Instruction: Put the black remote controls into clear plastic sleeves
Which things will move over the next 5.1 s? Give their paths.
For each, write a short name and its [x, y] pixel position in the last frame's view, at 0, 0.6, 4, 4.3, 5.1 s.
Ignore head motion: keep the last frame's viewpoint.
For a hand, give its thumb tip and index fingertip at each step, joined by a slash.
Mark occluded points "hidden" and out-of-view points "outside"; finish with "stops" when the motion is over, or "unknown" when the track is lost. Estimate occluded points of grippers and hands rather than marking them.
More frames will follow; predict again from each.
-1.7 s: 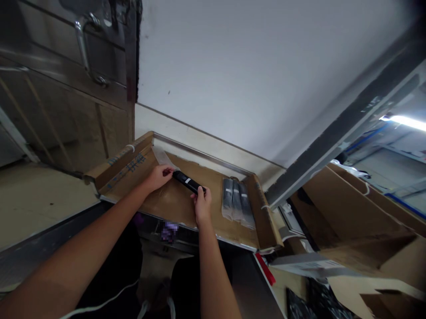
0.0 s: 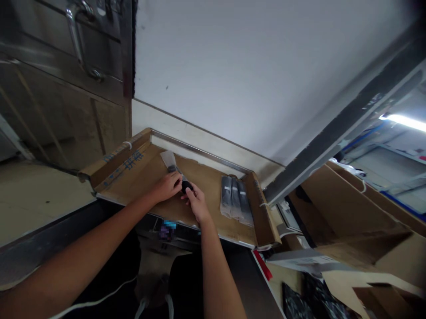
clear plastic sleeve: [172, 166] [176, 171] [181, 177] stops
left hand: [180, 183]/[180, 185] [183, 187]/[182, 189] [143, 297]/[140, 302] [151, 249]/[148, 259] [169, 165]/[171, 166]
right hand: [186, 188]/[185, 182] [185, 189]/[189, 183] [195, 190]/[196, 190] [197, 190]/[196, 191] [201, 189]/[198, 189]

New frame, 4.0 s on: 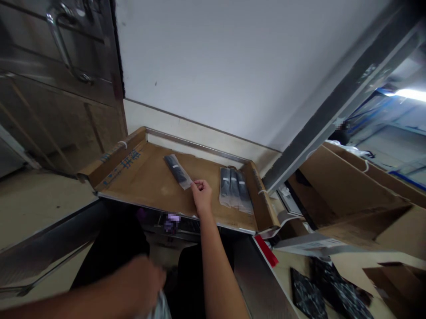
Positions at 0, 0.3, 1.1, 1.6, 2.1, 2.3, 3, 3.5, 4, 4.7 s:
left hand: [150, 283]/[148, 289] [154, 241]/[152, 249] [165, 160]/[167, 161] [162, 159]/[164, 158] [166, 166]/[167, 164] [165, 169]/[169, 165] [166, 169]/[171, 166] [166, 167]/[169, 165] [160, 160]/[163, 156] [164, 157]/[166, 157]

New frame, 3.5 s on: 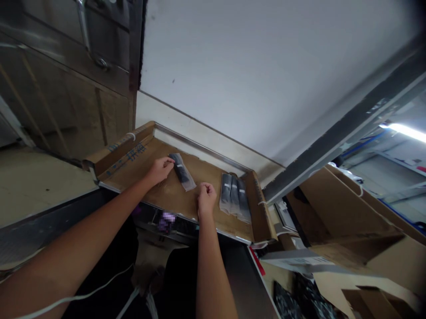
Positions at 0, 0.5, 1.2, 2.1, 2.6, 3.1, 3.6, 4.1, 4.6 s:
left hand: [171, 165]/[174, 163] [165, 157]/[169, 154] [169, 155]/[171, 155] [168, 155]/[169, 155] [169, 155]/[169, 155] stops
right hand: [203, 185]/[201, 185] [202, 184]/[199, 184] [195, 190]/[193, 185] [194, 188]/[193, 184] [195, 186]/[194, 185] [195, 186]/[196, 188] stops

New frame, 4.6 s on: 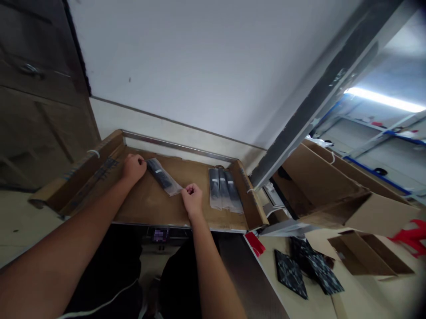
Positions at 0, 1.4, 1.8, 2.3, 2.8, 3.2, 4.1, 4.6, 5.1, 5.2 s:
black remote control: [159, 174] [159, 174] [159, 174] [159, 174] [159, 174] [159, 174] [159, 174] [159, 174] [155, 177] [147, 177]
clear plastic sleeve: [163, 177] [163, 177] [163, 177] [163, 177] [163, 177] [163, 177] [163, 177] [163, 177] [155, 180] [145, 182]
right hand: [184, 190]/[185, 191] [183, 190]/[183, 191] [183, 190]/[185, 192] [185, 188]/[186, 191] [184, 190]/[183, 190] [187, 190]/[185, 191] [189, 189]/[188, 189] [189, 189]/[188, 188] [154, 192]/[160, 184] [152, 191]/[155, 186]

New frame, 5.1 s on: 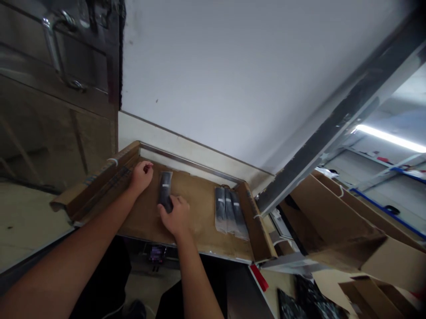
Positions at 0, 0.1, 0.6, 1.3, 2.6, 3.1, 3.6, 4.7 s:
black remote control: [165, 191] [159, 190] [163, 187] [127, 178] stops
clear plastic sleeve: [165, 194] [156, 195] [160, 192] [123, 183] stops
left hand: [150, 169]/[153, 166] [152, 169]/[153, 167] [166, 183]/[168, 178] [165, 185]/[167, 185] [171, 187]/[170, 190] stops
right hand: [162, 206]/[168, 198] [161, 205]/[164, 199] [181, 199]/[178, 200] [182, 198]/[179, 199] [185, 207]/[187, 200] stops

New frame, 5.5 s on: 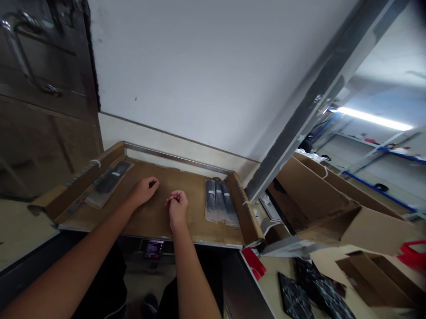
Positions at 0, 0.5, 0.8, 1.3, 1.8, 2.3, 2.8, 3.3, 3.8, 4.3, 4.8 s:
black remote in clear sleeve: [210, 199] [210, 199] [210, 199] [210, 199] [208, 197] [206, 197] [191, 199] [191, 201] [194, 199] [179, 199] [178, 203]
left hand: [159, 183]/[159, 185] [158, 183]/[158, 185] [159, 183]/[158, 185] [159, 183]/[159, 185] [158, 183]/[159, 186] [158, 183]/[159, 186] [159, 183]/[159, 186] [159, 183]/[159, 186] [166, 190]/[165, 190] [161, 186]/[163, 179] [160, 184]/[162, 183]
right hand: [172, 200]/[173, 194] [172, 201]/[172, 194] [171, 200]/[172, 195] [209, 192]/[212, 191] [208, 197]/[213, 198] [204, 198]/[210, 197] [190, 200]/[197, 194] [188, 204]/[194, 200] [192, 202]/[197, 202] [178, 201]/[183, 201] [174, 207]/[177, 203]

